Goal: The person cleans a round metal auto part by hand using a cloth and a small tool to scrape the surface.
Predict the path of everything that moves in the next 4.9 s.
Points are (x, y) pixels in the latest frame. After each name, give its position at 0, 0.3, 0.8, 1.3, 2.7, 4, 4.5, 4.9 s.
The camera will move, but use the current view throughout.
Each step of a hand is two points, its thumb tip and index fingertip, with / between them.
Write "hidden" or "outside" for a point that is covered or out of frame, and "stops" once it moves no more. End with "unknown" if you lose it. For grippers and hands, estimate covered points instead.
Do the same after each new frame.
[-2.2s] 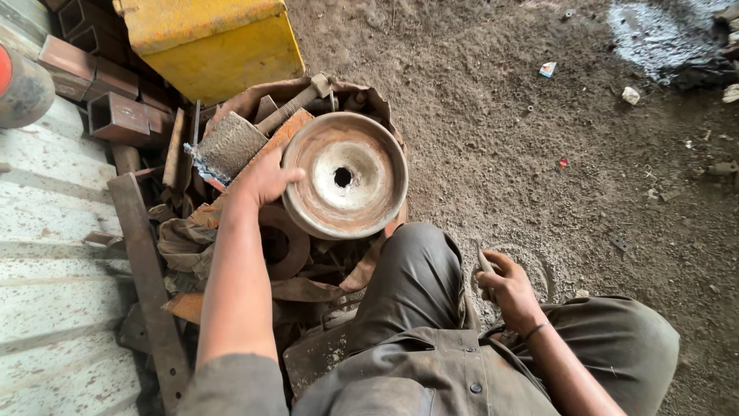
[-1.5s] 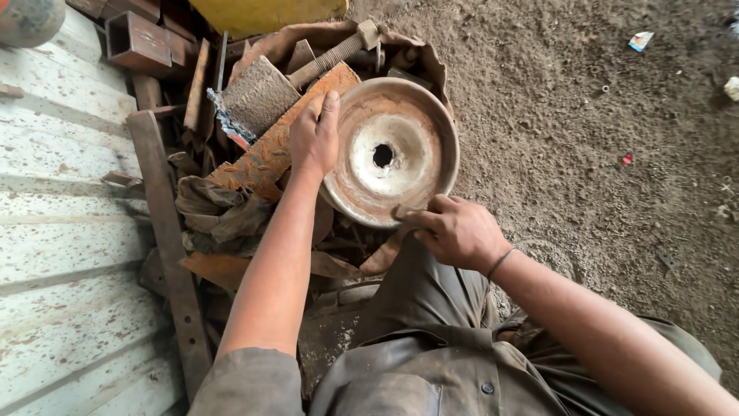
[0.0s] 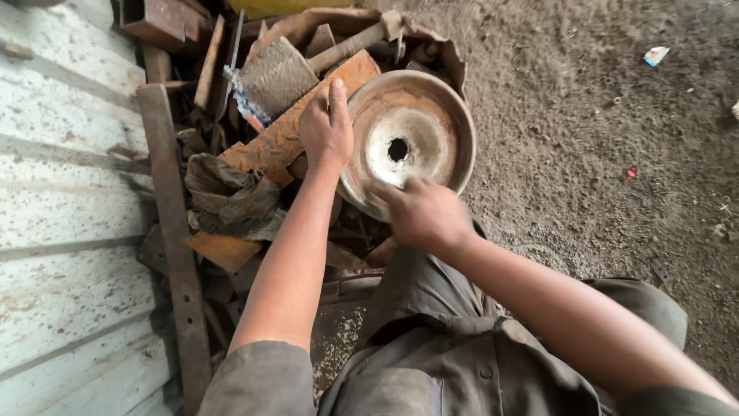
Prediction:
small flat scraping tool: (376, 199) (374, 197) (366, 178) (361, 136) (369, 125) (373, 136) (359, 169) (360, 173)
right hand: (392, 204)/(370, 185) (384, 203)/(374, 191) (372, 190)/(366, 178) (366, 159)/(362, 146) (375, 151)/(380, 121) (374, 152)/(377, 138) (366, 181)/(367, 163) (367, 189)/(365, 165)

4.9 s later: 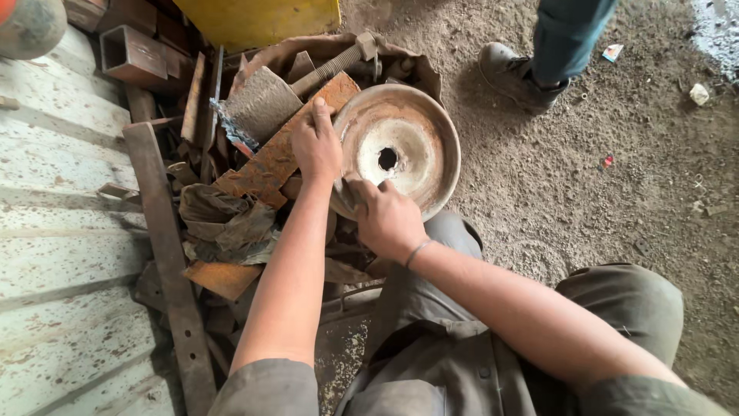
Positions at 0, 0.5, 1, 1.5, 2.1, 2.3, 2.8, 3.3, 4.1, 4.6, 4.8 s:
small flat scraping tool: (351, 184) (354, 169) (352, 171) (351, 153) (357, 191) (353, 141) (357, 136) (351, 167) (446, 177) (445, 168) (438, 141)
left hand: (320, 99)/(333, 112) (321, 100)/(334, 114) (322, 98)/(333, 112) (320, 99)/(333, 112) (322, 99)/(336, 113) (323, 97)/(335, 112) (321, 99)/(334, 113) (321, 96)/(336, 113) (347, 101)/(337, 123) (354, 106)/(342, 110) (353, 105)/(340, 110)
right hand: (359, 198)/(355, 176) (360, 182)/(354, 164) (359, 182)/(355, 169) (362, 173)/(357, 155) (369, 213)/(361, 188) (361, 158)/(358, 142) (357, 147)/(358, 137) (356, 176)/(356, 167) (451, 193)/(455, 184) (450, 180)/(448, 172) (443, 159)/(442, 145)

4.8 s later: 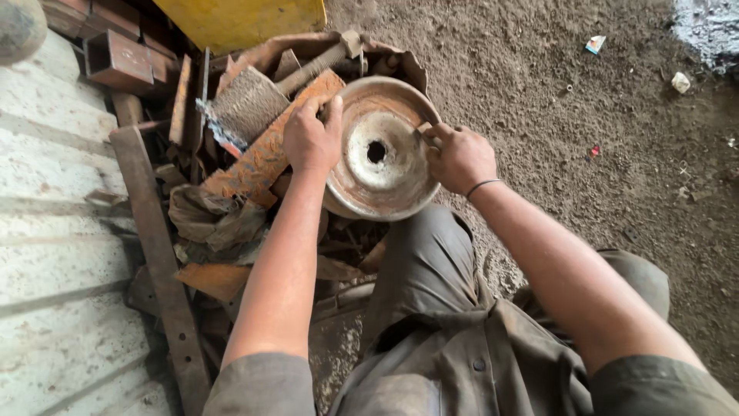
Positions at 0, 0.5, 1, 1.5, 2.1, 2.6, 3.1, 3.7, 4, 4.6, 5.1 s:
small flat scraping tool: (426, 131) (428, 134) (433, 139) (440, 146) (435, 130) (439, 145) (430, 128) (442, 153) (424, 122) (440, 170) (438, 161)
right hand: (431, 148)/(430, 134) (430, 144)/(438, 140) (432, 149)/(438, 145) (442, 156)/(437, 150) (439, 141)/(434, 135) (442, 153)/(437, 148) (435, 137)/(430, 129) (445, 159)/(443, 157) (427, 133)/(426, 123) (441, 179)/(443, 168) (439, 165)/(447, 167)

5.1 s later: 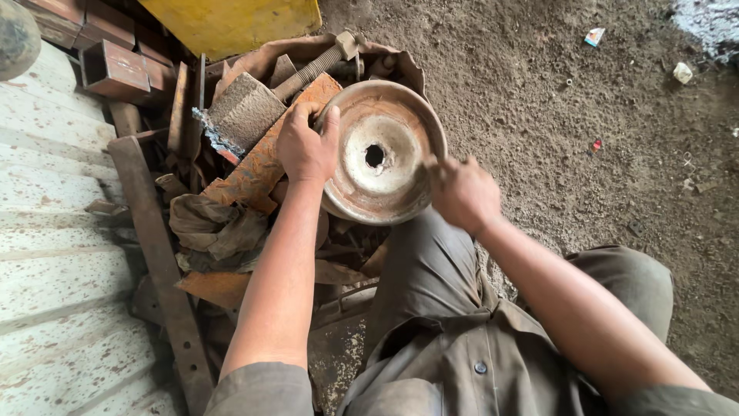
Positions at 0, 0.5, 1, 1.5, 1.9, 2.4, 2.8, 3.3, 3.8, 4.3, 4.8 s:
small flat scraping tool: (432, 165) (428, 145) (424, 133) (422, 125) (441, 148) (486, 175) (486, 254) (487, 279) (475, 271) stops
left hand: (335, 108)/(318, 113) (333, 108)/(319, 113) (332, 106)/(317, 115) (333, 108)/(317, 109) (335, 96)/(322, 101) (334, 92)/(319, 96) (381, 127)/(369, 111) (408, 162)/(398, 145) (404, 171)/(394, 160) (400, 165)/(392, 144) (353, 90)/(326, 76)
right hand: (433, 169)/(442, 171) (428, 154)/(434, 136) (427, 144)/(433, 135) (432, 142)/(434, 125) (437, 162)/(439, 155) (489, 177)/(493, 180) (485, 259)/(493, 253) (488, 280)/(496, 279) (475, 279)/(483, 275) (489, 279)/(490, 278) (484, 277)/(484, 274)

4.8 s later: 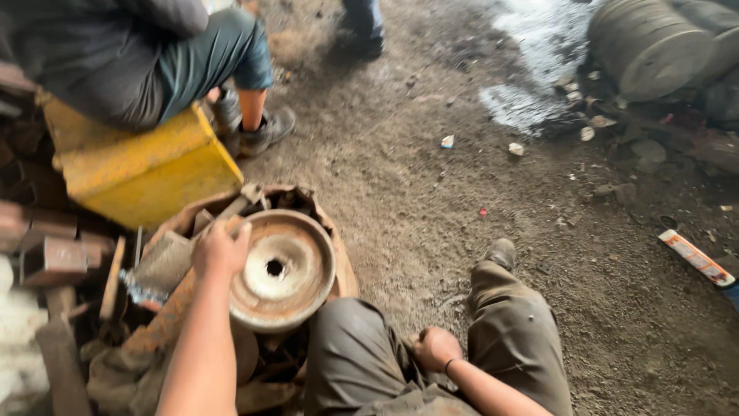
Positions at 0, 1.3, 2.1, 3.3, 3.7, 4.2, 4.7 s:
round rusty metal auto part: (275, 268) (270, 282) stops
small flat scraping tool: (415, 340) (316, 294) (316, 261) (279, 242) (283, 244) (320, 288) (315, 291)
left hand: (248, 225)/(228, 221) (248, 241)/(237, 238) (244, 237)/(236, 237) (245, 238)/(236, 237) (243, 238)/(236, 238) (240, 232)/(238, 235) (240, 232)/(238, 237)
right hand: (418, 344)/(421, 342) (320, 308)/(319, 296) (323, 273)/(319, 260) (295, 256)/(290, 243) (297, 256)/(289, 244) (323, 303)/(323, 294) (317, 300)/(327, 291)

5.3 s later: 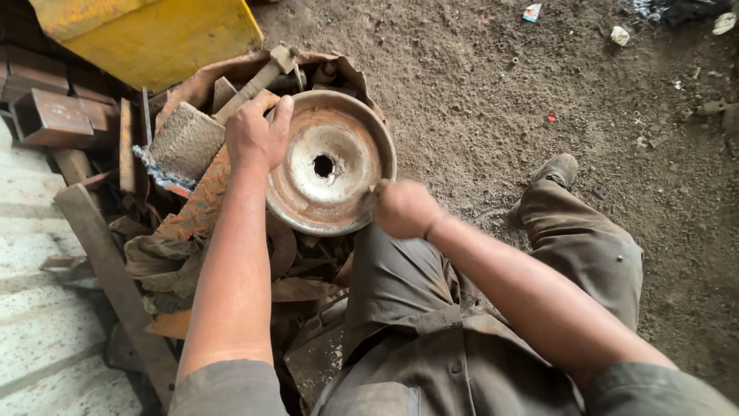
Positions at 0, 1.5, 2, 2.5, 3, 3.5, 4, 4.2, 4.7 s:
small flat scraping tool: (375, 191) (390, 172) (441, 164) (477, 215) (475, 230) (474, 233) (469, 238) stops
dirty crumpled cloth: (165, 268) (165, 268) (165, 268) (169, 273) (195, 265) (328, 97) (349, 118) (359, 115) (389, 152)
left hand: (290, 96)/(284, 108) (293, 93)/(284, 101) (257, 88)/(258, 94) (206, 247)/(151, 259) (159, 273)/(155, 276) (257, 122)/(242, 101) (344, 113)/(303, 99) (336, 96)/(320, 90) (368, 132)/(365, 126)
right hand: (377, 205)/(382, 204) (390, 185)/(395, 173) (439, 189)/(451, 169) (475, 228)/(483, 214) (472, 243)/(470, 237) (471, 247)/(470, 239) (465, 250)/(462, 244) (463, 247)/(465, 238) (469, 252)/(464, 248)

